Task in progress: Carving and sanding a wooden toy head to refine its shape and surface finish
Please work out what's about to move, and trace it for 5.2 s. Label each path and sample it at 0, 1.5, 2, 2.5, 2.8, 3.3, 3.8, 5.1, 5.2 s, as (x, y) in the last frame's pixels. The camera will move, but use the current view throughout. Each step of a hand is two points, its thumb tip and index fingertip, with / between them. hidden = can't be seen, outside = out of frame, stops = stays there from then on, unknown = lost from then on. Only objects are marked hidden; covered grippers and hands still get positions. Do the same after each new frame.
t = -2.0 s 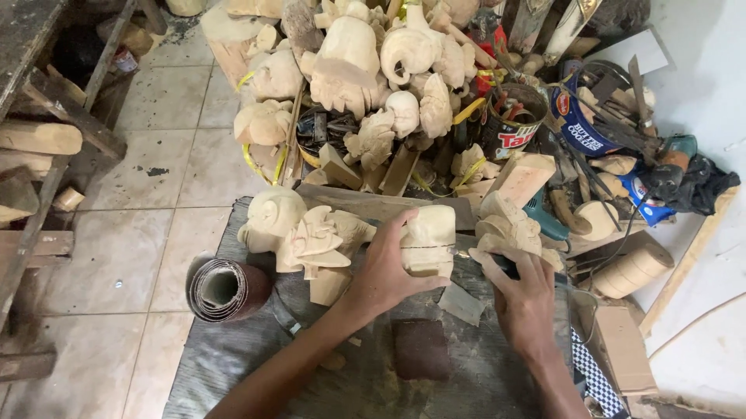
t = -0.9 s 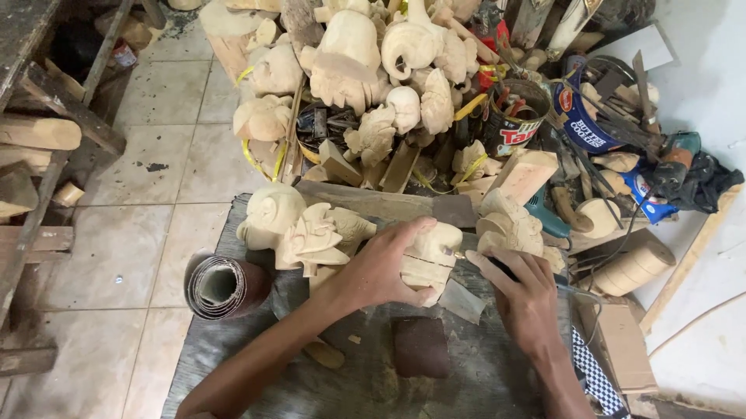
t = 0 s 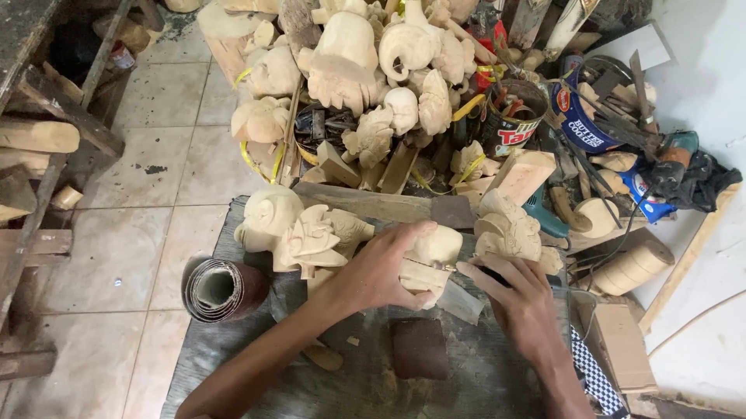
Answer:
black handheld rotary carving tool: (493, 276) (494, 278) (508, 267) (509, 269) (507, 271) (507, 269) (508, 268) (497, 277) (497, 277)
left hand: (426, 296)/(430, 221) (427, 299)/(434, 224) (429, 305)/(442, 234) (430, 305)/(442, 237) (430, 305)/(441, 233) (426, 304)/(439, 230) (428, 299)/(434, 225) stops
right hand: (482, 292)/(463, 265) (490, 294)/(464, 265) (490, 277)/(486, 260) (492, 278)/(483, 262) (492, 285)/(483, 265) (492, 279)/(483, 258) (490, 275)/(485, 256) (483, 292)/(464, 259) (484, 291)/(466, 259)

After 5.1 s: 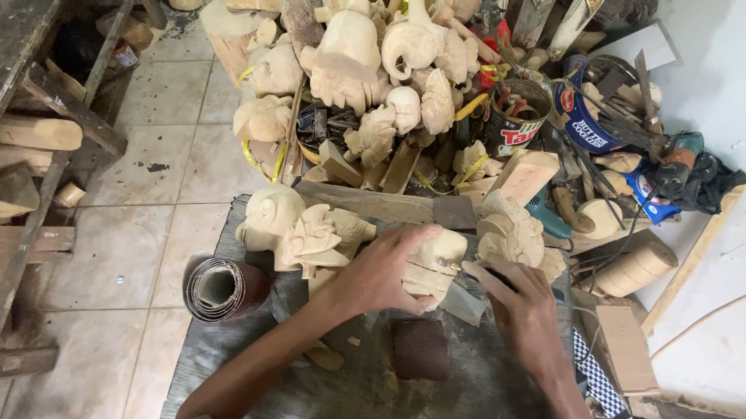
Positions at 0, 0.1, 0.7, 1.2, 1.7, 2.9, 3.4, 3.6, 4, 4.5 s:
black handheld rotary carving tool: (499, 277) (499, 277) (505, 280) (500, 278) (490, 285) (488, 289) (492, 289) (501, 288) stops
right hand: (485, 292)/(466, 259) (486, 291)/(468, 259) (487, 290)/(473, 262) (491, 286)/(469, 259) (485, 302)/(459, 273) (487, 316)/(459, 281) (484, 312)/(465, 282) (502, 313)/(476, 282) (502, 316)/(470, 279) (498, 307)/(478, 279)

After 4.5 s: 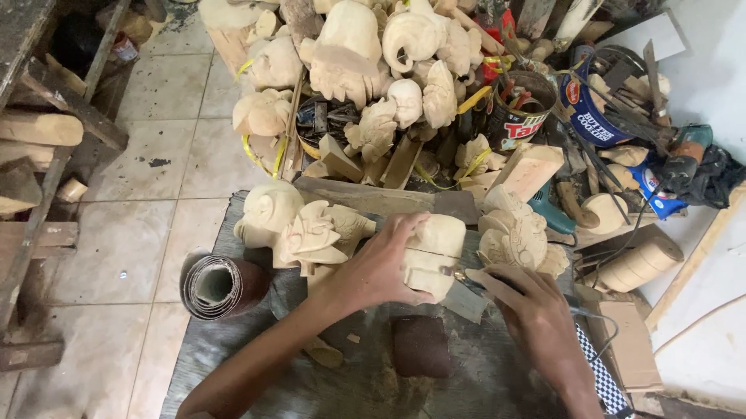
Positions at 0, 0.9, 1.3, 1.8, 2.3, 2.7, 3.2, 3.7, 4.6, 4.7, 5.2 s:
pale carved wooden toy head: (432, 256) (425, 247) (420, 252) (421, 258) (415, 252) (416, 252) (415, 251) (417, 252) stops
black handheld rotary carving tool: (500, 283) (470, 283) (474, 292) (465, 279) (461, 284) (462, 288) (456, 284) (458, 281) (460, 295) (461, 291) (468, 289)
left hand: (423, 304)/(424, 209) (427, 291)/(411, 211) (410, 300)/(414, 219) (419, 301)/(425, 236) (425, 296)/(411, 224) (423, 297)/(409, 223) (420, 294)/(414, 230) (422, 294)/(416, 227) stops
right hand: (498, 302)/(478, 274) (467, 294)/(469, 277) (468, 298)/(468, 277) (464, 293)/(464, 270) (459, 297)/(459, 276) (463, 305)/(459, 281) (453, 298)/(451, 276) (454, 291)/(449, 272) (451, 302)/(444, 271) (454, 299)/(446, 267) (457, 293)/(451, 264)

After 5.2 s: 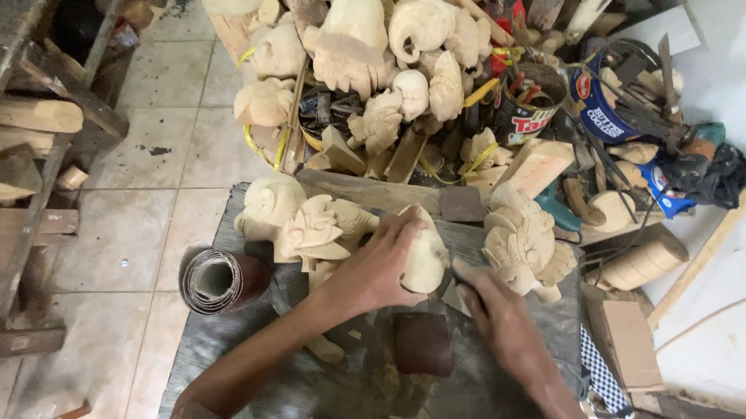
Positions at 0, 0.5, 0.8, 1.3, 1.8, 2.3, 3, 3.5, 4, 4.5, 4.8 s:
pale carved wooden toy head: (424, 251) (429, 250) (430, 251) (430, 246) (432, 247) (430, 243) (431, 240) (431, 247) (431, 257) (434, 255) (439, 260)
black handheld rotary carving tool: (470, 290) (470, 287) (480, 295) (477, 301) (479, 296) (475, 284) (472, 284) (477, 284) (480, 286) (486, 293) (479, 303)
left hand: (419, 301)/(421, 223) (439, 290)/(430, 219) (425, 295)/(433, 223) (437, 284)/(426, 216) (429, 291)/(428, 217) (428, 282)/(417, 211) (436, 276)/(420, 208) (442, 291)/(428, 216) (424, 302)/(438, 228) (439, 295)/(427, 222) (436, 305)/(441, 233)
right hand: (459, 294)/(453, 264) (461, 294)/(455, 261) (470, 299)/(459, 268) (466, 306)/(454, 283) (470, 305)/(459, 270) (469, 293)/(466, 266) (468, 292)/(462, 270) (469, 293)/(466, 261) (471, 294)/(470, 275) (472, 297)/(465, 267) (471, 312)/(459, 282)

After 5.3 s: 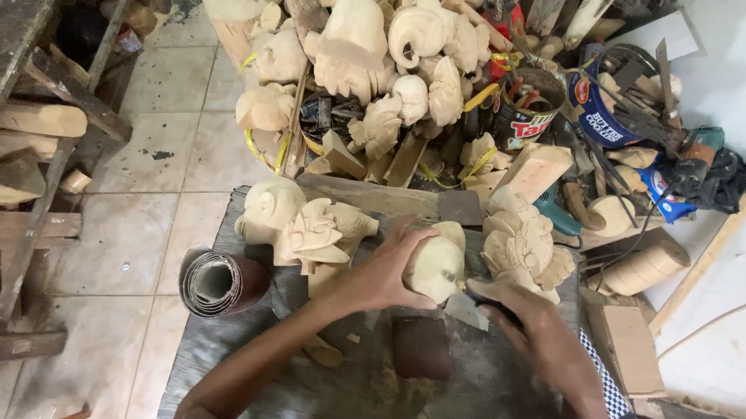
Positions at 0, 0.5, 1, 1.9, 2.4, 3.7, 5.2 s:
pale carved wooden toy head: (436, 263) (433, 261) (430, 268) (429, 276) (432, 283) (431, 278) (425, 274)
black handheld rotary carving tool: (495, 306) (484, 299) (479, 302) (484, 305) (491, 300) (489, 308) (488, 300)
left hand: (433, 310)/(434, 228) (431, 300)/(418, 227) (416, 313)/(419, 223) (420, 310)/(432, 242) (433, 320)/(413, 240) (436, 309)/(419, 226) (416, 304)/(433, 239)
right hand: (482, 316)/(467, 283) (470, 306)/(463, 277) (467, 305)/(458, 273) (469, 308)/(459, 283) (476, 307)/(469, 286) (472, 316)/(460, 288) (475, 306)/(469, 277)

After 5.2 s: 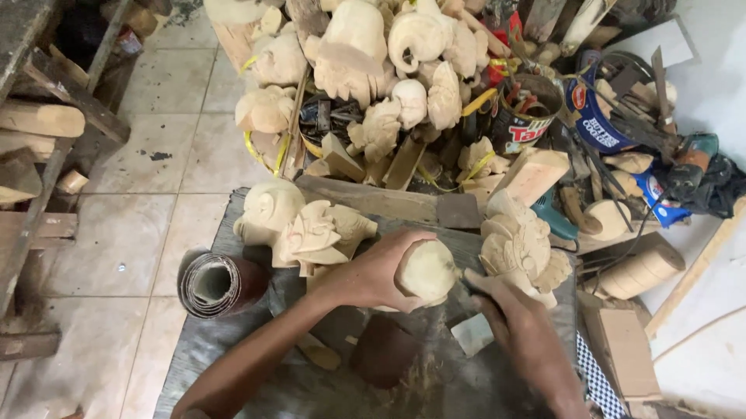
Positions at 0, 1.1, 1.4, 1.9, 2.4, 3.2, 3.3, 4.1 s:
black handheld rotary carving tool: (486, 299) (474, 300) (482, 292) (475, 292) (471, 290) (470, 290) (469, 296) (466, 279)
left hand: (414, 303)/(432, 239) (443, 301)/(425, 222) (420, 304)/(432, 231) (431, 293)/(428, 222) (424, 288)/(422, 220) (429, 289)/(415, 215) (430, 289)/(418, 218) (426, 290)/(421, 217)
right hand: (473, 305)/(467, 276) (462, 307)/(456, 278) (470, 300)/(468, 271) (465, 301)/(460, 275) (460, 299)/(460, 274) (458, 297)/(453, 271) (456, 303)/(451, 274) (467, 298)/(464, 263)

